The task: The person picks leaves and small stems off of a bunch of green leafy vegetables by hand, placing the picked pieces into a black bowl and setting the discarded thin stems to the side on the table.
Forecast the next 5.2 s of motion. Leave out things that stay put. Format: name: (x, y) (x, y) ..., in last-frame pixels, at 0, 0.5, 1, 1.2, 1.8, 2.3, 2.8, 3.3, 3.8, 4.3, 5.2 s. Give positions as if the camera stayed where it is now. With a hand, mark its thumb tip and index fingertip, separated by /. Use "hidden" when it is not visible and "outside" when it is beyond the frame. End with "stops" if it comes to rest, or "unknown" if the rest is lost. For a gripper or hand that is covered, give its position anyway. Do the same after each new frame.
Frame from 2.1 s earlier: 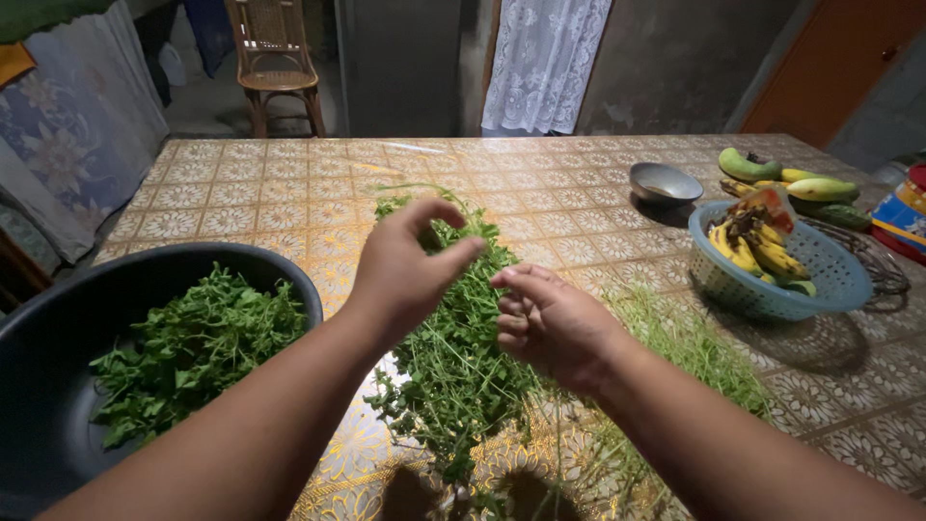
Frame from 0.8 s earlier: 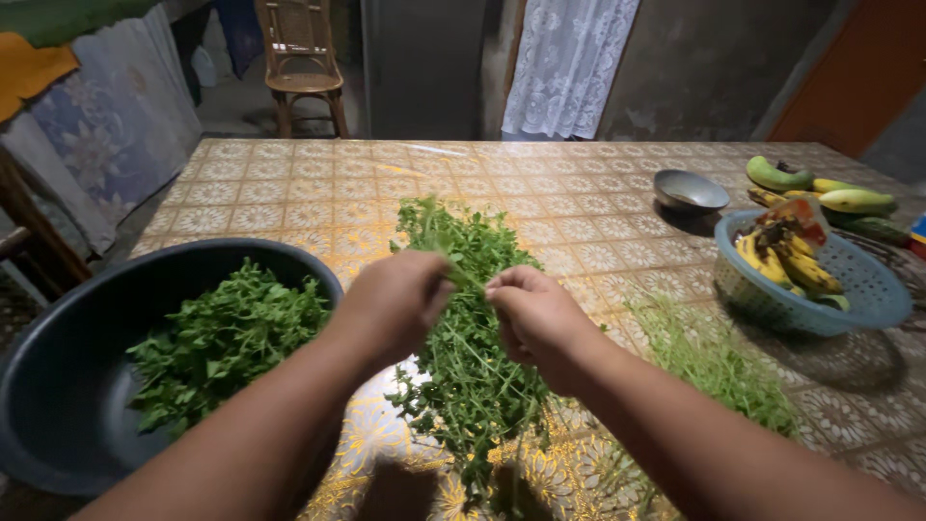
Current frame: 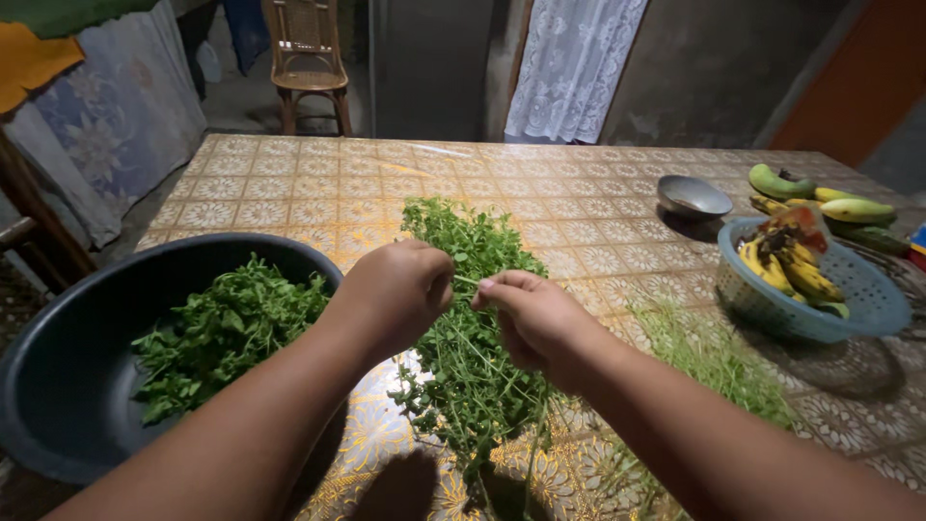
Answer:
thin green vegetable sprig: (475, 285) (470, 294) (578, 368) (577, 326) (654, 309) (705, 372) hidden hidden hidden hidden hidden
thin green vegetable sprig: hidden hidden hidden hidden hidden hidden (531, 325) (504, 332) (497, 346) (502, 334) (506, 327)
left hand: (448, 287)/(437, 292) (370, 254)/(374, 258) (588, 406)/(575, 411) (579, 309)/(581, 313) (580, 435)/(576, 390) (529, 337)/(521, 346) (513, 289)/(522, 281) (489, 319)/(490, 311) (489, 354)/(490, 348) (483, 313)/(488, 315) (471, 332)/(478, 344)
right hand: (486, 284)/(480, 303) (475, 294)/(468, 311) (581, 258)/(580, 277) (578, 295)/(562, 303) (669, 281)/(678, 295) (711, 365)/(723, 359) (554, 329)/(553, 336) (513, 336)/(515, 339) (507, 339)/(511, 338) (509, 353)/(511, 345) (517, 342)/(520, 345)

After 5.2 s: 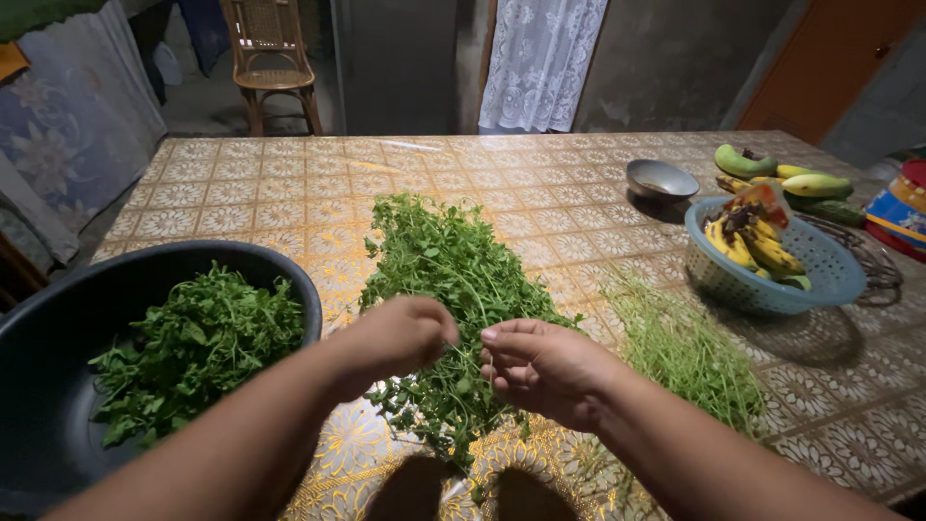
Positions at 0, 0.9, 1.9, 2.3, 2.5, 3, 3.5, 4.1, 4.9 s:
thin green vegetable sprig: (477, 321) (498, 345) (467, 322) (477, 322) (475, 321) (476, 334) (476, 315) (473, 346) (478, 317)
left hand: (442, 328)/(450, 340) (487, 381)/(486, 386) (410, 312)/(416, 316) (455, 292)/(458, 307) (471, 320)/(471, 322) (467, 348)/(459, 346) (427, 286)/(439, 296) (470, 362)/(461, 355) (445, 314)/(455, 309)
right hand: (488, 336)/(492, 339) (505, 324)/(503, 344) (470, 366)/(463, 350) (469, 375)/(459, 355) (484, 335)/(481, 343) (480, 340)/(482, 341) (493, 330)/(496, 329) (479, 351)/(481, 353) (492, 328)/(494, 334)

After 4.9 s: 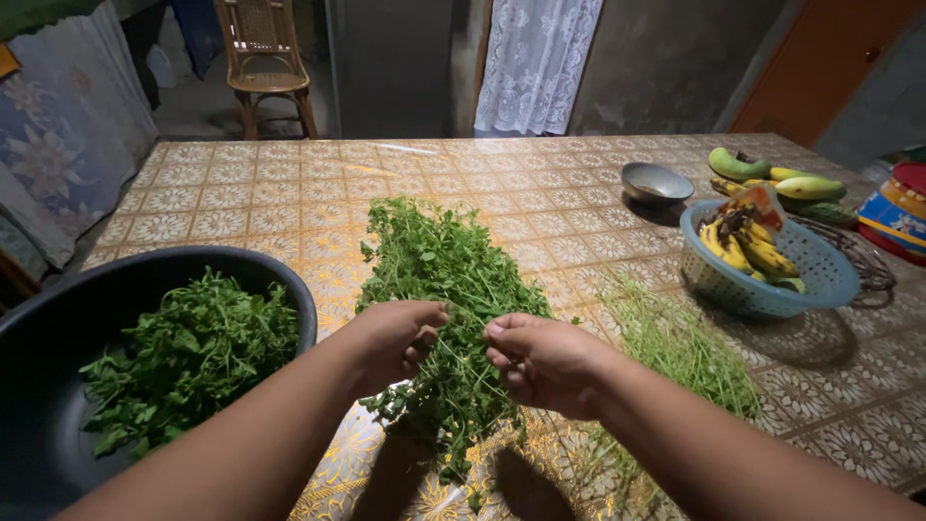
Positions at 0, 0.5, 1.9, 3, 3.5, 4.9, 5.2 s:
thin green vegetable sprig: (475, 321) (480, 334) (470, 349) (475, 344) (476, 354) (517, 331) (609, 307)
left hand: (441, 319)/(451, 313) (467, 333)/(471, 335) (442, 346)/(441, 349) (449, 284)/(458, 310) (442, 306)/(448, 310) (266, 294)/(238, 262) (397, 298)/(402, 292)
right hand: (489, 332)/(491, 339) (490, 345)/(495, 350) (480, 348)/(479, 356) (485, 350)/(489, 348) (483, 362)/(489, 362) (512, 305)/(520, 305) (602, 281)/(608, 286)

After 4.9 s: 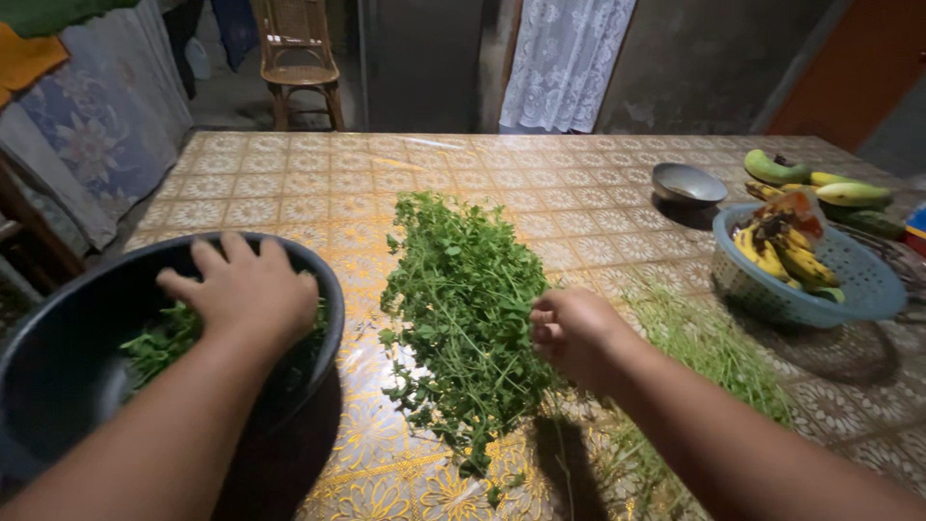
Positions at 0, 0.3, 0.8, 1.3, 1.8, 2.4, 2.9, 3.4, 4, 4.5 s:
thin green vegetable sprig: (541, 330) (636, 310) (670, 336) hidden hidden hidden hidden hidden hidden hidden
thin green vegetable sprig: hidden hidden hidden (480, 323) (476, 337) (477, 338) (490, 344) (485, 358) (477, 343) (486, 355)
left hand: (294, 284)/(268, 251) (421, 292)/(426, 286) (469, 339)/(471, 331) (471, 302)/(471, 296) (463, 322)/(468, 331) (467, 332)/(467, 341) (471, 316)/(484, 317) (483, 382)/(478, 371) (440, 316)/(446, 322) (459, 332)/(459, 329)
right hand: (537, 303)/(545, 304) (629, 283)/(636, 288) (663, 334)/(677, 284) (481, 341)/(489, 342) (492, 338)/(490, 341) (480, 338)/(487, 335) (497, 335)/(498, 343) (501, 354)/(497, 363) (498, 382)/(494, 370) (503, 402)/(495, 386)

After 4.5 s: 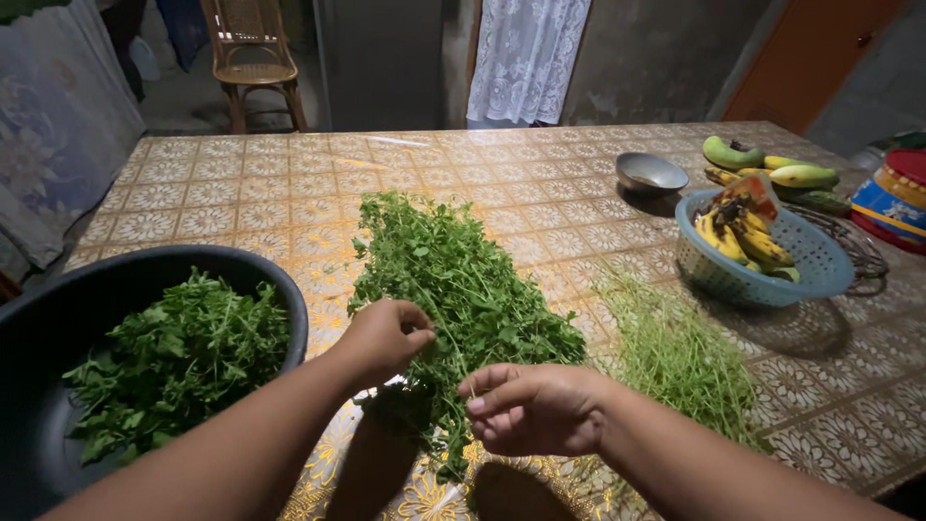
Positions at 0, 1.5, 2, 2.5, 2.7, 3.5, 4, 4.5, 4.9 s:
thin green vegetable sprig: (457, 359) (462, 367) (460, 364) (461, 359) (464, 364) (465, 343) (456, 341) (462, 329) (447, 316)
left hand: (430, 336)/(430, 332) (454, 356)/(456, 359) (405, 347)/(409, 359) (449, 325)/(420, 354) (458, 361)/(447, 366) (395, 329)/(416, 327) (445, 345)/(444, 346) (397, 276)/(421, 264) (426, 313)/(418, 305)
right hand: (474, 406)/(466, 390) (478, 374)/(471, 381) (470, 363)/(475, 371) (468, 371)/(476, 377) (462, 382)/(461, 391) (476, 336)/(480, 338) (465, 338)/(468, 343) (466, 328)/(465, 333) (458, 313)/(453, 322)

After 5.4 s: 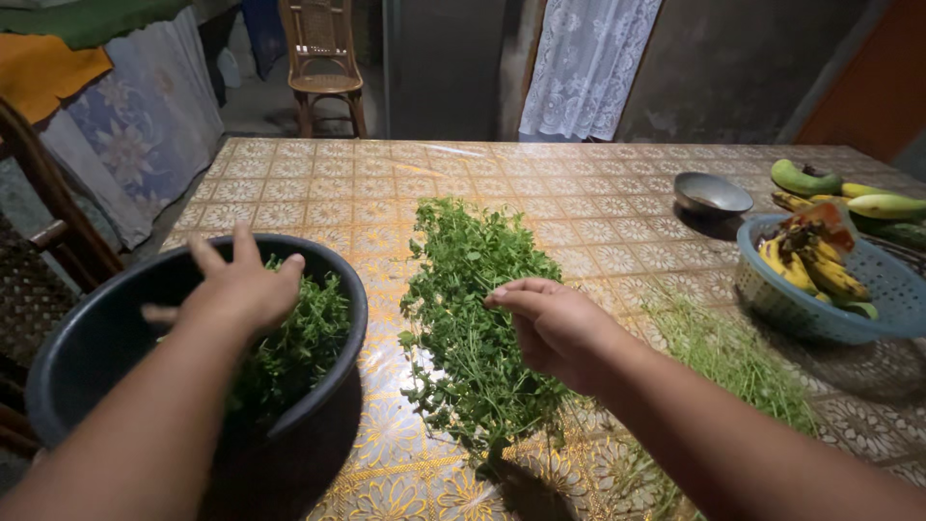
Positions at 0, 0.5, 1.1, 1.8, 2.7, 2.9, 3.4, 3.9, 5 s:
thin green vegetable sprig: (499, 311) (621, 310) (684, 356) hidden hidden hidden hidden hidden hidden
leafy green vegetable sprig: hidden hidden hidden (542, 352) (545, 278) (545, 279) (534, 282) (508, 311) (512, 309)
left hand: (291, 265)/(234, 239) (379, 271)/(344, 200) (536, 360)/(551, 329) (501, 387)/(535, 333) (562, 329)/(573, 286) (533, 372)/(532, 364) (496, 257)/(507, 264) (504, 328)/(499, 335) (514, 360)/(507, 360)
right hand: (498, 297)/(491, 301) (622, 262)/(622, 273) (683, 340)/(684, 313) (561, 344)/(565, 347) (573, 264)/(570, 271) (583, 275)/(561, 270) (567, 285)/(552, 259) (514, 336)/(510, 323) (524, 364)/(527, 374)

